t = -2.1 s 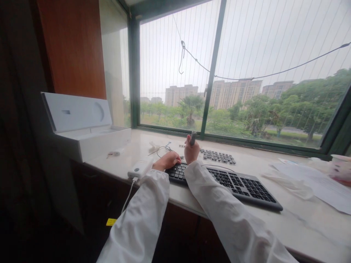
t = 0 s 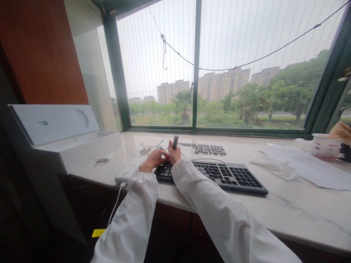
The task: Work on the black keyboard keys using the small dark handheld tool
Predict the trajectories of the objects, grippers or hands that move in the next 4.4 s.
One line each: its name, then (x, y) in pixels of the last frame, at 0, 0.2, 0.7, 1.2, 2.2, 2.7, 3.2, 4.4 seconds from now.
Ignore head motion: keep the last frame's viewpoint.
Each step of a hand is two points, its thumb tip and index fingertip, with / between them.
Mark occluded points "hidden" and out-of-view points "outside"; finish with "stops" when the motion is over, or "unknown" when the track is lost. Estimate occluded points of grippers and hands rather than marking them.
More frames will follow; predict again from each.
small dark handheld tool: (175, 142) (174, 143) (172, 144) (177, 144) (183, 144) (169, 150) (168, 154) (167, 156)

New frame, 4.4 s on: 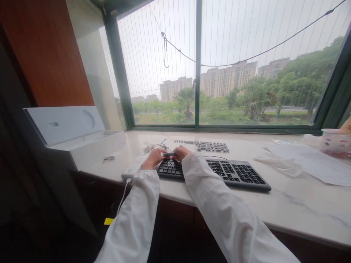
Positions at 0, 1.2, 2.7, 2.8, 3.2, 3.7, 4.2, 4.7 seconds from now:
small dark handheld tool: (169, 154) (172, 143) (179, 147) (180, 147) (179, 146) (179, 144) (179, 143) (184, 147)
small black keycap: hidden hidden hidden hidden (175, 152) (176, 152) (175, 151) (167, 148)
right hand: (173, 159)/(175, 158) (166, 143)/(166, 148) unknown

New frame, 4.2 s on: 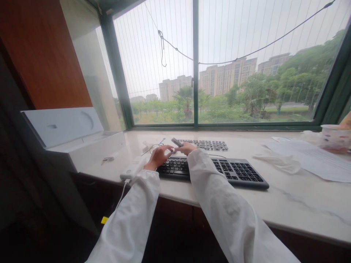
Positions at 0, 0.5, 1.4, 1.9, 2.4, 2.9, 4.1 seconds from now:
small dark handheld tool: (177, 142) (182, 146) (204, 153) (201, 155) stops
small black keycap: (174, 150) (166, 148) hidden hidden (172, 139) (172, 139) (176, 139)
left hand: (172, 152)/(173, 149) (166, 149)/(166, 147) (170, 138)/(169, 138) (172, 140)/(172, 140) (172, 141)/(172, 140) (172, 140)/(172, 139) (165, 148)/(165, 149)
right hand: (175, 150)/(178, 152) (186, 147)/(189, 149) (212, 153)/(212, 155) (206, 153)/(208, 157) stops

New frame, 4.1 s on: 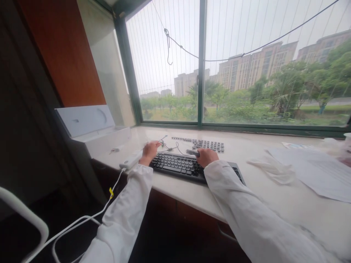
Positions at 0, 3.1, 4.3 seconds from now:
small dark handheld tool: (192, 153) (168, 139) (160, 140)
left hand: (160, 145)/(161, 146) (162, 153)/(164, 153) (161, 153)/(162, 153)
right hand: (198, 155)/(199, 156) (163, 137)/(163, 145) (155, 137)/(156, 145)

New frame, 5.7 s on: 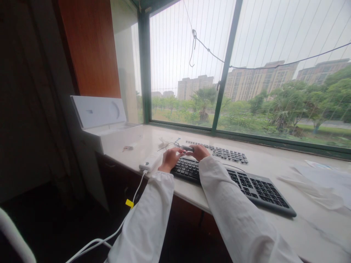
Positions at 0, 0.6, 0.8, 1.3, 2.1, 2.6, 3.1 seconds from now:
small dark handheld tool: (187, 148) (189, 146) (189, 147) (192, 146) (191, 148) (197, 143) (201, 139)
small black keycap: hidden (184, 153) (184, 153) hidden hidden (192, 143) (194, 141)
left hand: (184, 153)/(184, 152) (186, 154)/(184, 152) (185, 153)/(183, 153) (178, 152)/(178, 153) (186, 149)/(185, 148) (191, 140)/(193, 141) (193, 142)/(194, 140)
right hand: (187, 153)/(188, 152) (185, 152)/(185, 152) (184, 152)/(185, 153) (193, 151)/(195, 153) (193, 153)/(195, 153) (195, 147)/(195, 146) (195, 143)/(196, 144)

